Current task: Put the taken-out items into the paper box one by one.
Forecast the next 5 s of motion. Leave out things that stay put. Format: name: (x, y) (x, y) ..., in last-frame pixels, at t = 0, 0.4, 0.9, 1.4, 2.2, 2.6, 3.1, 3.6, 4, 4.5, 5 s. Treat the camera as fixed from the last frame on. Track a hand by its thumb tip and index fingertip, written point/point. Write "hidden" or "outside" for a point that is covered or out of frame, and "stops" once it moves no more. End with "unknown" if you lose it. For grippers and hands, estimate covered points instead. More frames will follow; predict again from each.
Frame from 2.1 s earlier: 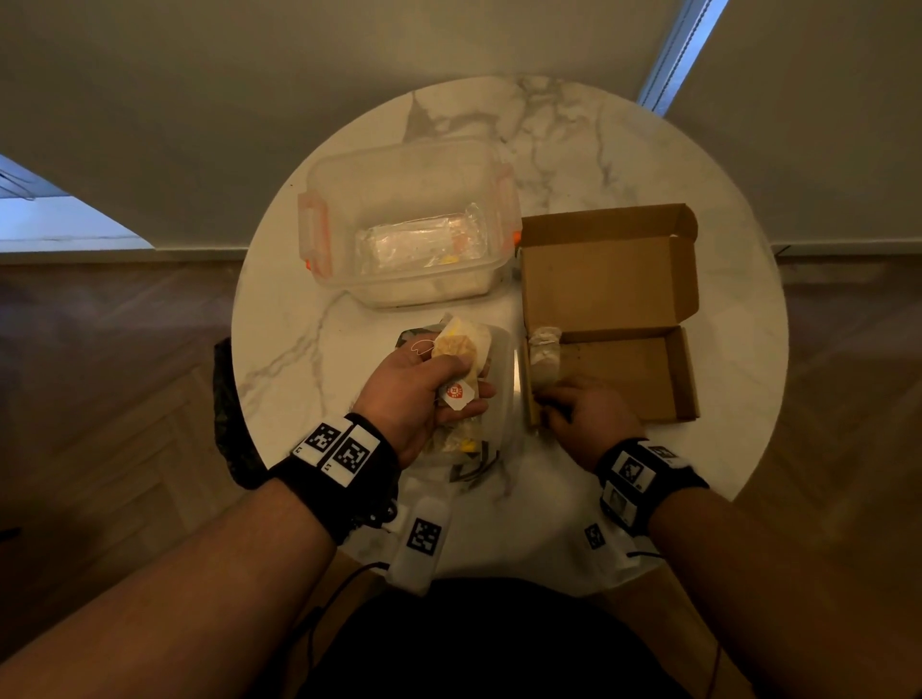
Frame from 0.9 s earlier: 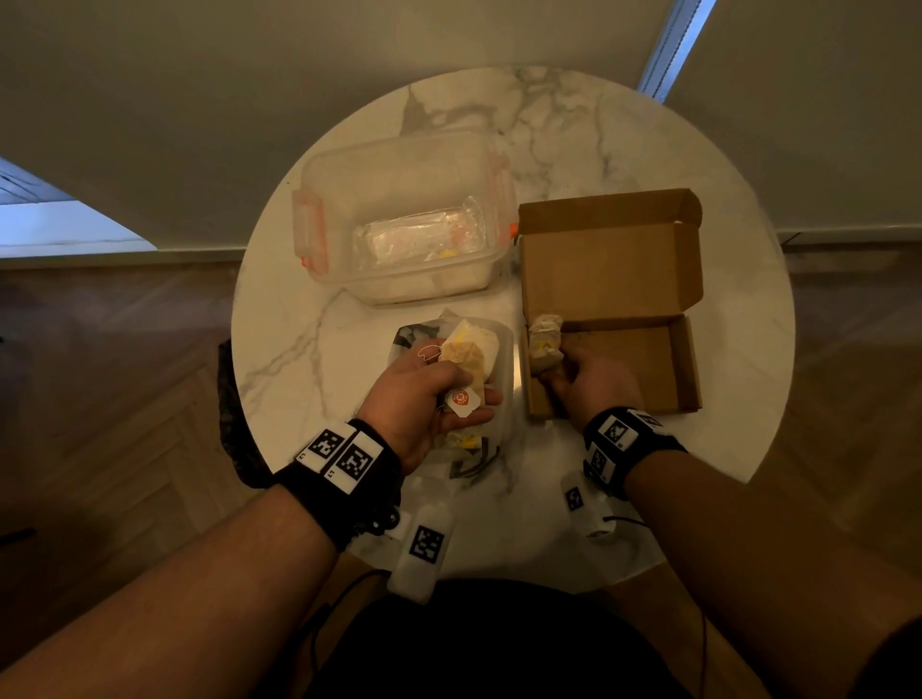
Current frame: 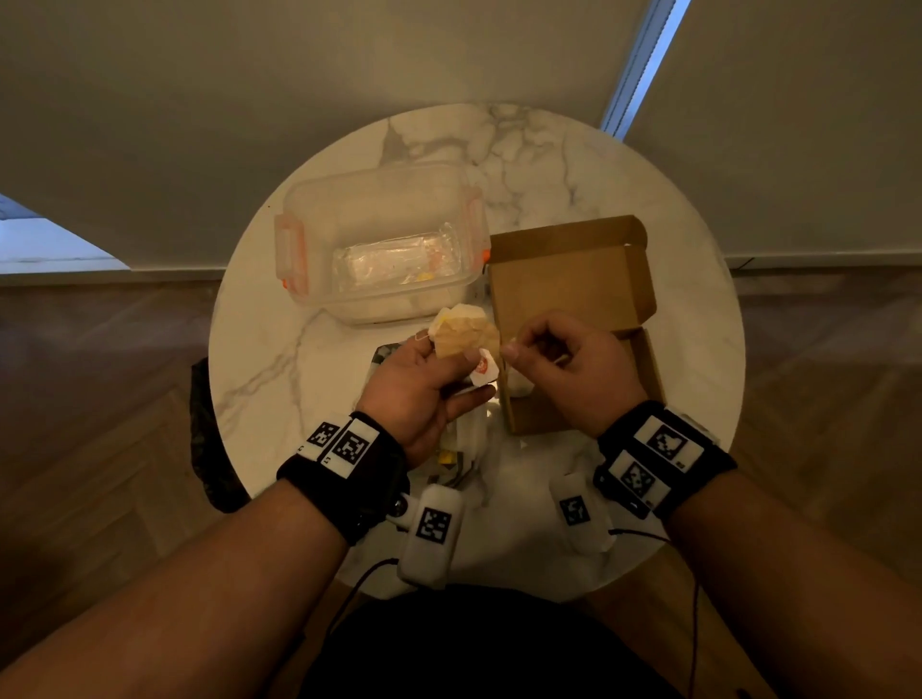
small bunch of tea bags: (460, 326) (461, 335) (475, 344) (441, 355) (442, 360) (451, 342) (428, 322) (463, 333) (451, 356) (438, 361) (439, 366)
tan tea bag with red tag: (470, 344) (520, 343) (524, 368) (520, 380) (517, 380) (517, 380) (517, 380) hidden hidden hidden hidden
tan tea bag: hidden hidden hidden (445, 364) (452, 372) (489, 356) (565, 339) (527, 358) (520, 386) (520, 383) (511, 376)
left hand: (477, 356)/(481, 333) (474, 342)/(482, 334) (501, 365)/(491, 347) (438, 373)/(452, 354) (438, 385)/(456, 358) (476, 369)/(475, 346) (441, 311)/(442, 307) (498, 350)/(485, 333) (445, 375)/(462, 346) (435, 378)/(449, 348) (443, 385)/(450, 354)
right hand: (508, 346)/(519, 348) (535, 329)/(538, 329) (529, 371)/(526, 339) (524, 388)/(528, 374) (520, 407)/(515, 396) (516, 357)/(519, 352) (561, 303)/(556, 315) (540, 356)/(533, 355) (526, 394)/(532, 385) (520, 414)/(532, 368) (514, 386)/(515, 364)

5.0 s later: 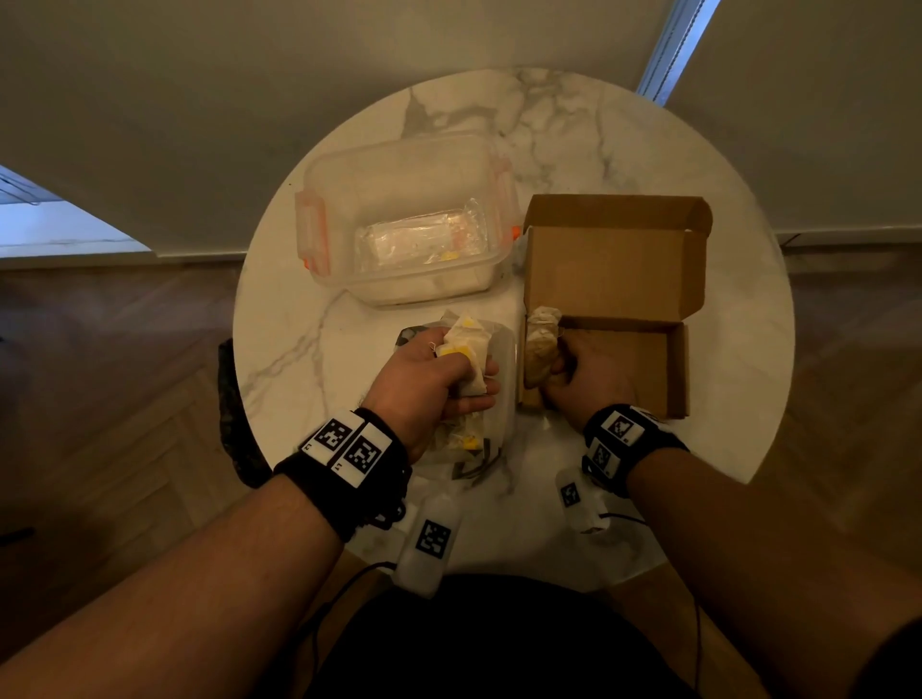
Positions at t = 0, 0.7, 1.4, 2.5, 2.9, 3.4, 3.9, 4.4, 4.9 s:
small bunch of tea bags: (467, 350) (470, 353) (490, 354) (479, 326) (469, 333) (470, 336) (479, 341) (482, 346) (484, 350)
tan tea bag: (540, 360) (541, 365) (548, 375) stops
left hand: (471, 371)/(478, 337) (469, 378)/(484, 345) (483, 377)/(505, 347) (485, 338)/(491, 329) (474, 345)/(477, 334) (476, 345)/(481, 335) (485, 350)/(487, 338) (487, 357)/(491, 345) (491, 363)/(493, 349)
right hand: (543, 372)/(544, 348) (531, 381)/(546, 347) (538, 396)/(561, 351) (586, 362)/(581, 346) (557, 386)/(549, 379) (556, 400)/(573, 355) (536, 399)/(548, 364) (538, 392)/(548, 352) (542, 405)/(552, 356)

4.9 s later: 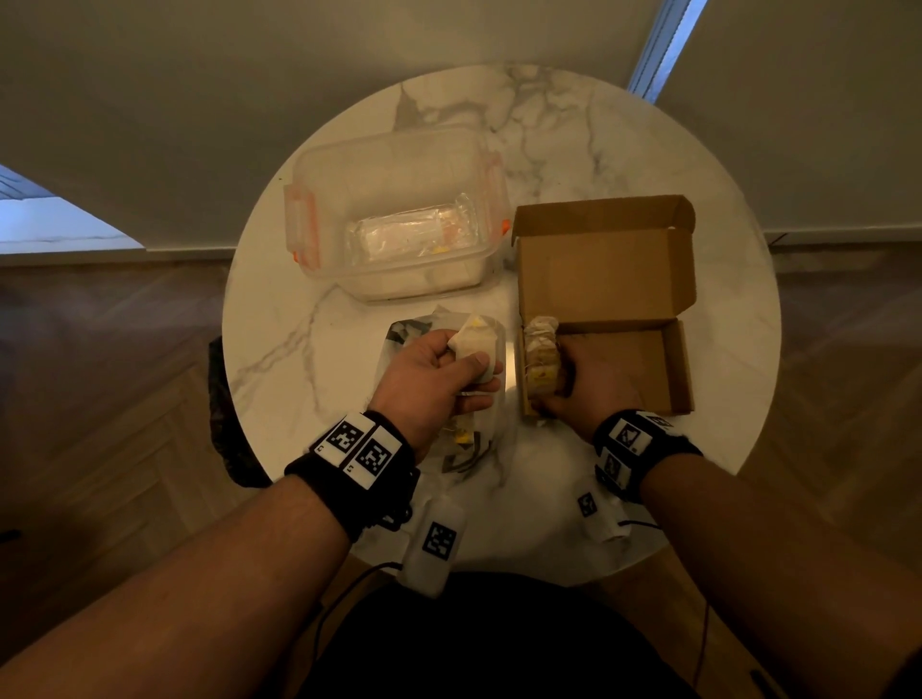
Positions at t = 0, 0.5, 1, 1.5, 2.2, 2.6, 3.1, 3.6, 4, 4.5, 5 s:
brown cardboard box: (605, 306) (598, 309) (600, 311) (600, 311) (600, 311) (600, 311) (600, 311) (600, 311) (600, 315) (592, 319) (590, 321)
small bunch of tea bags: (474, 343) (483, 348) (513, 332) (490, 329) (468, 350) (466, 353) (464, 352) (473, 352) (476, 356) (478, 356) (492, 365)
white tea bag: hidden hidden (522, 342) (614, 330) (546, 386) (554, 391) (554, 400) (549, 405) stops
left hand: (480, 357)/(483, 343) (480, 368)/(495, 347) (521, 345)/(524, 335) (482, 325)/(496, 330) (460, 341)/(475, 344) (460, 343)/(474, 347) (458, 343)/(472, 346) (467, 341)/(479, 348) (473, 345)/(484, 349) (475, 346)/(485, 348) (496, 361)/(497, 350)
right hand: (532, 400)/(542, 351) (535, 409)/(551, 338) (542, 333)/(545, 317) (609, 309)/(611, 329) (542, 390)/(552, 354) (549, 399)/(561, 366) (559, 395)/(569, 367) (556, 402)/(558, 380) (543, 422)/(552, 368) (527, 426)/(537, 376) (546, 413)/(551, 348)

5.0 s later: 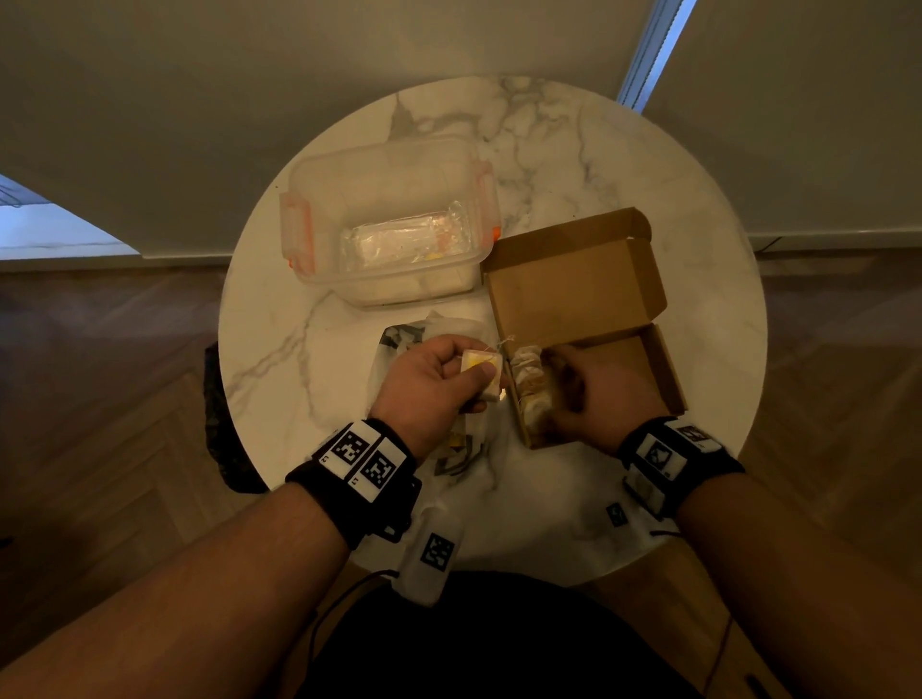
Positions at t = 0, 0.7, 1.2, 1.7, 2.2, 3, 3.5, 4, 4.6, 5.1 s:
brown cardboard box: (579, 326) (585, 326) (585, 326) (584, 327) (584, 328) (586, 329) (585, 327) (590, 333) stops
small bunch of tea bags: (483, 369) (540, 367) (557, 417) (537, 411) (534, 417) (541, 414) (540, 419) (540, 418) (544, 423) (535, 417)
left hand: (486, 365)/(488, 354) (552, 384)/(540, 364) (535, 449)/(539, 434) (528, 453)/(528, 446) stops
right hand: (537, 416)/(542, 353) (578, 350)/(567, 341) (579, 411)/(574, 407) (547, 404)/(548, 400) (550, 425)/(548, 415) (555, 415)/(553, 407) (550, 436)/(555, 409) (536, 433)/(545, 393) (547, 441)/(570, 428) (544, 425)/(550, 421)

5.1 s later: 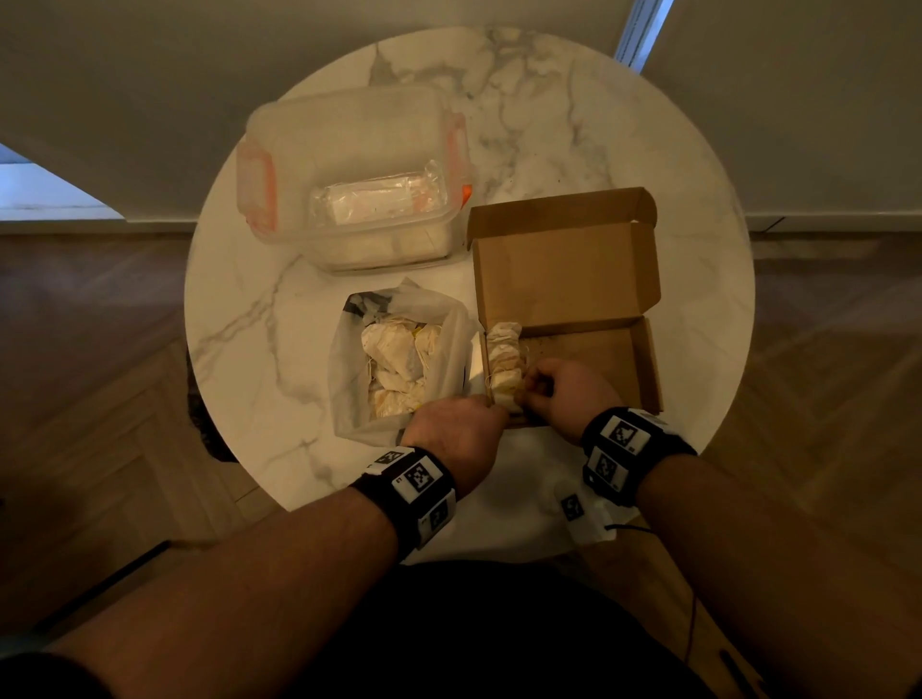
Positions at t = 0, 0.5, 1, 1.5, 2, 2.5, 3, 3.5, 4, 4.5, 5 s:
translucent plastic bag of tea bags: (401, 362) (401, 362) (401, 362) (414, 363) (386, 350) (372, 352) (357, 358) (366, 338) stops
large bunch of white tea bags: hidden hidden hidden hidden (381, 341) (369, 343) (385, 314) (426, 247) (511, 305) (472, 329) (446, 353)
white tea bag: hidden hidden hidden hidden hidden hidden hidden hidden hidden (626, 255) (530, 415)
left hand: (495, 426)/(502, 414) (501, 425)/(515, 410) (495, 421)/(501, 419) (398, 362)/(397, 352) (330, 359)/(351, 305) (317, 353)/(336, 299) (313, 334)/(333, 293) (384, 284)/(446, 212) (516, 289)/(528, 277) (474, 311)/(485, 312) (448, 338)/(458, 334)
right hand: (516, 397)/(521, 393) (515, 412)/(536, 390) (532, 381)/(515, 368) (506, 343)/(495, 331) (364, 367)/(404, 340) (375, 347)/(396, 330) (376, 337)/(381, 301) (406, 277)/(438, 209) (555, 267)/(558, 267) (622, 244)/(633, 216) (524, 421)/(524, 403)

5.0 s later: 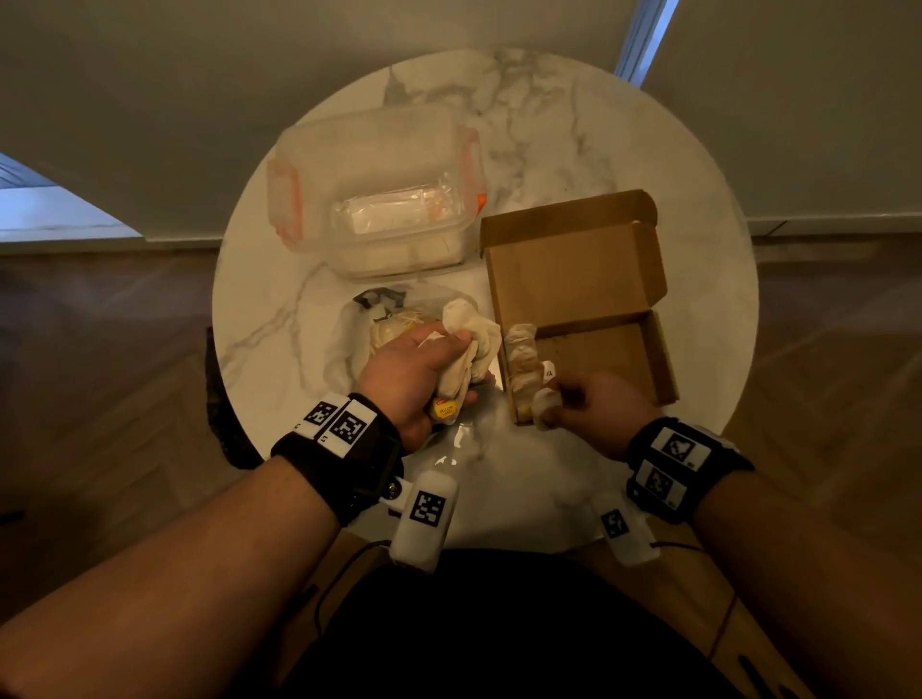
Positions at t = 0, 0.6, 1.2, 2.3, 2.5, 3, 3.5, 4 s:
large bunch of white tea bags: (465, 349) (458, 349) (465, 358) (483, 353) (498, 358) (489, 368) (482, 377) (475, 380)
white tea bag: (546, 406) (529, 384) (532, 400) (532, 410) (532, 410) (532, 410) hidden hidden
white tea bag: hidden hidden hidden (480, 322) (504, 322) (554, 318) (539, 413) (529, 406)
left hand: (467, 335)/(476, 331) (457, 337)/(466, 330) (466, 344)/(470, 332) (488, 341)/(492, 332) (508, 342)/(505, 335) (494, 352)/(490, 347) (480, 361)/(485, 355) (472, 367)/(483, 354)
right hand: (539, 415)/(538, 399) (536, 387)/(532, 379) (535, 420)/(557, 405) (552, 389)/(546, 385) (539, 322)/(535, 326) (574, 297)/(568, 294) (539, 408)/(532, 392) (532, 422)/(544, 383)

